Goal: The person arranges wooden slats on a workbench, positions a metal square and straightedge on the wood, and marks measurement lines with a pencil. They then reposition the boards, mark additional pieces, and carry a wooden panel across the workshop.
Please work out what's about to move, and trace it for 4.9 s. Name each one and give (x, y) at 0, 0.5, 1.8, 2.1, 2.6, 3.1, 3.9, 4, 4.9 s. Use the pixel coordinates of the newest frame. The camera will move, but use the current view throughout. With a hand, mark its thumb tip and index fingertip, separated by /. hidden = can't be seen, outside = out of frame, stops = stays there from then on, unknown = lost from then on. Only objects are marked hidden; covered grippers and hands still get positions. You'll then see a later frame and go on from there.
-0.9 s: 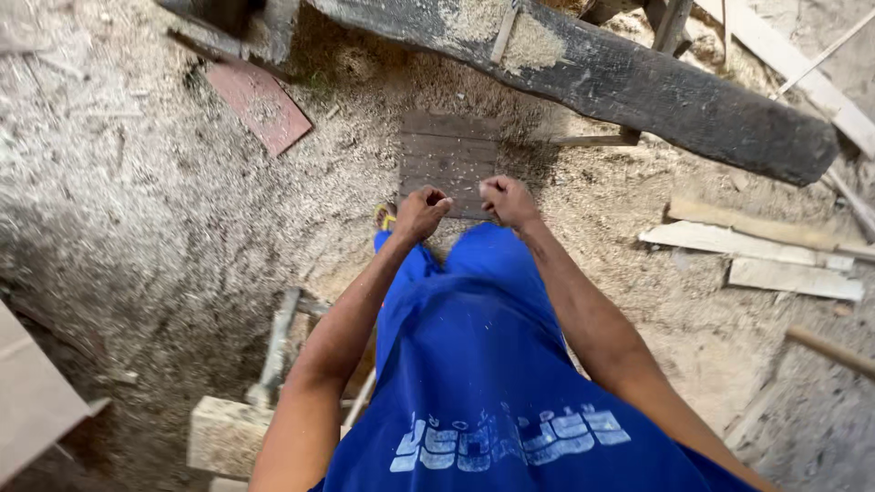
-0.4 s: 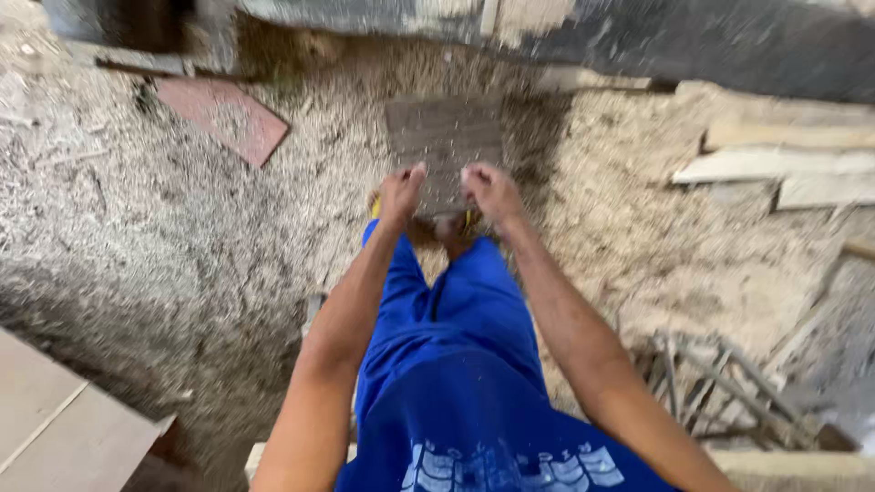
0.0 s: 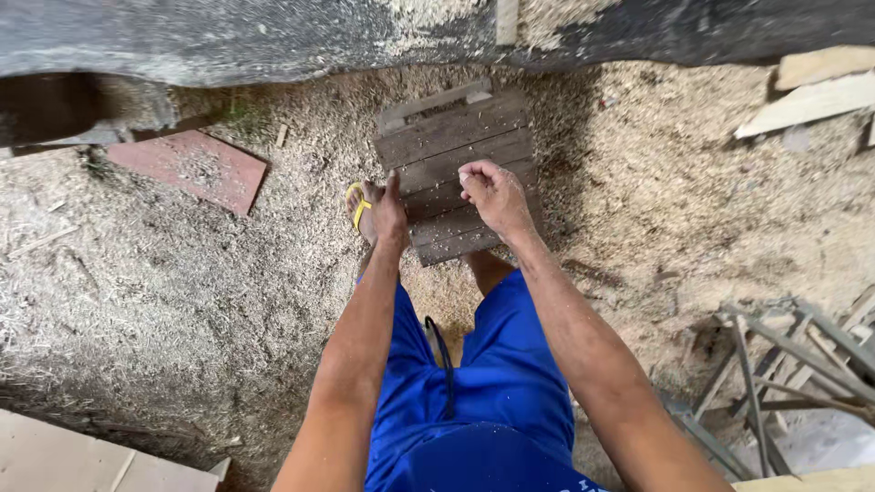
small wooden slatted stool: (458, 175) (463, 178) (753, 408) (711, 388) (643, 418) (523, 373) (475, 291) (475, 278) (481, 253)
left hand: (395, 159)/(381, 167) (471, 175)/(459, 181) outside/(780, 322) (781, 376)/(711, 337) (704, 418)/(665, 349) (484, 326)/(485, 308) (432, 260)/(427, 247) (431, 251)/(416, 236) (447, 281)/(423, 265)
right hand: (457, 169)/(454, 167) (475, 189)/(484, 177) outside (789, 423)/(848, 455) (711, 442)/(761, 455) (644, 383)/(625, 337) (545, 278)/(550, 270) (537, 261)/(548, 261) (491, 285)/(492, 280)

